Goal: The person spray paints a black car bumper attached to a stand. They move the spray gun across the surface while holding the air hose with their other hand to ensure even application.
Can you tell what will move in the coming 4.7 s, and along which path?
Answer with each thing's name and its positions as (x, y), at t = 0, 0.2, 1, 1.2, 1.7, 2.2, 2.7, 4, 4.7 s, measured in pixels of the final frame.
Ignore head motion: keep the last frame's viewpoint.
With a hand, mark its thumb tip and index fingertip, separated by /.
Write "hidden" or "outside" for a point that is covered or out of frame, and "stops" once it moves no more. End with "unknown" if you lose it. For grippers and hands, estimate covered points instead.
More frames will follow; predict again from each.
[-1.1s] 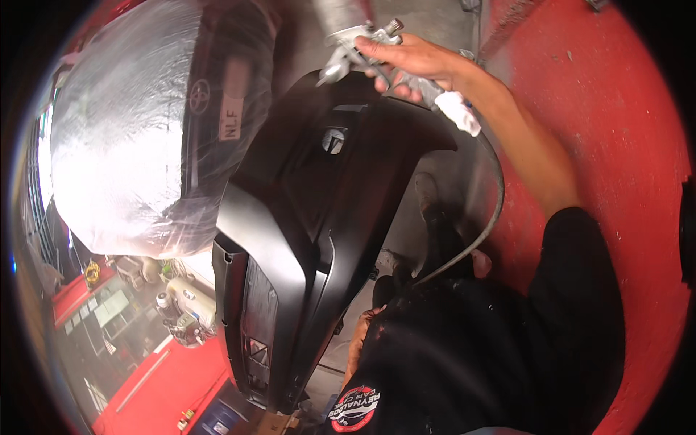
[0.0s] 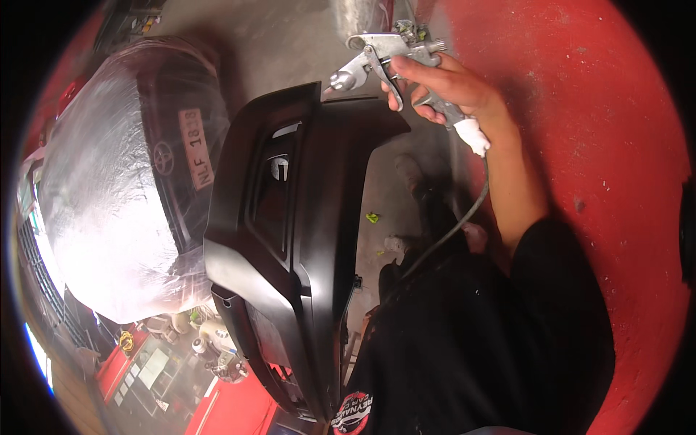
silver spray gun with paint cup: (383, 49) (418, 56) (453, 79) (459, 98) (423, 357) (436, 293) (342, 422) (376, 412) outside
grey air hose: (459, 225) (464, 234) (463, 248) (453, 260) (427, 279) (428, 282) hidden hidden (405, 337)
left hand: (380, 273)/(383, 280) (381, 268)/(383, 275) (379, 282)/(379, 288) (378, 296)/(379, 300) (379, 323)/(381, 325) (383, 327)/(386, 329) (389, 318)/(393, 318) (367, 412)/(363, 412) outside
right hand: (394, 61)/(395, 88) (402, 65)/(412, 79) (433, 84)/(441, 99) (435, 103)/(446, 115) (443, 380)/(423, 343) (429, 321)/(434, 294) (371, 432)/(358, 415) (391, 404)/(374, 398) (381, 328)/(380, 323)

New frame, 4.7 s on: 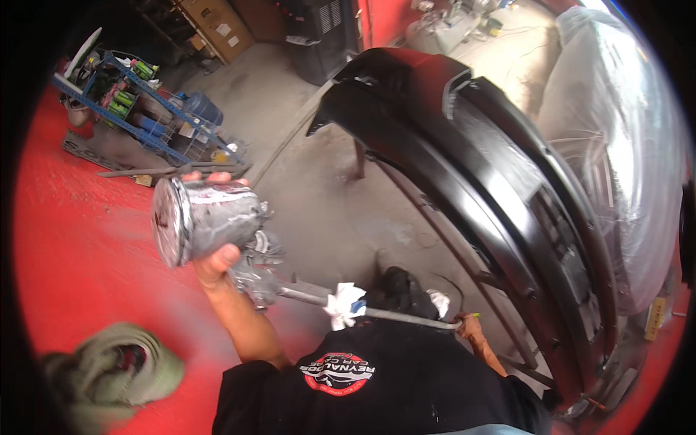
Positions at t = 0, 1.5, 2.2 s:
silver spray gun with paint cup: (241, 248) (218, 52) outside
grey air hose: (400, 318) (293, 198) (308, 134)
left hand: (239, 251)/(199, 172) (217, 47)/(228, 26) outside
right hand: (454, 325)/(453, 320) (296, 244)/(298, 257) (271, 161)/(270, 170)

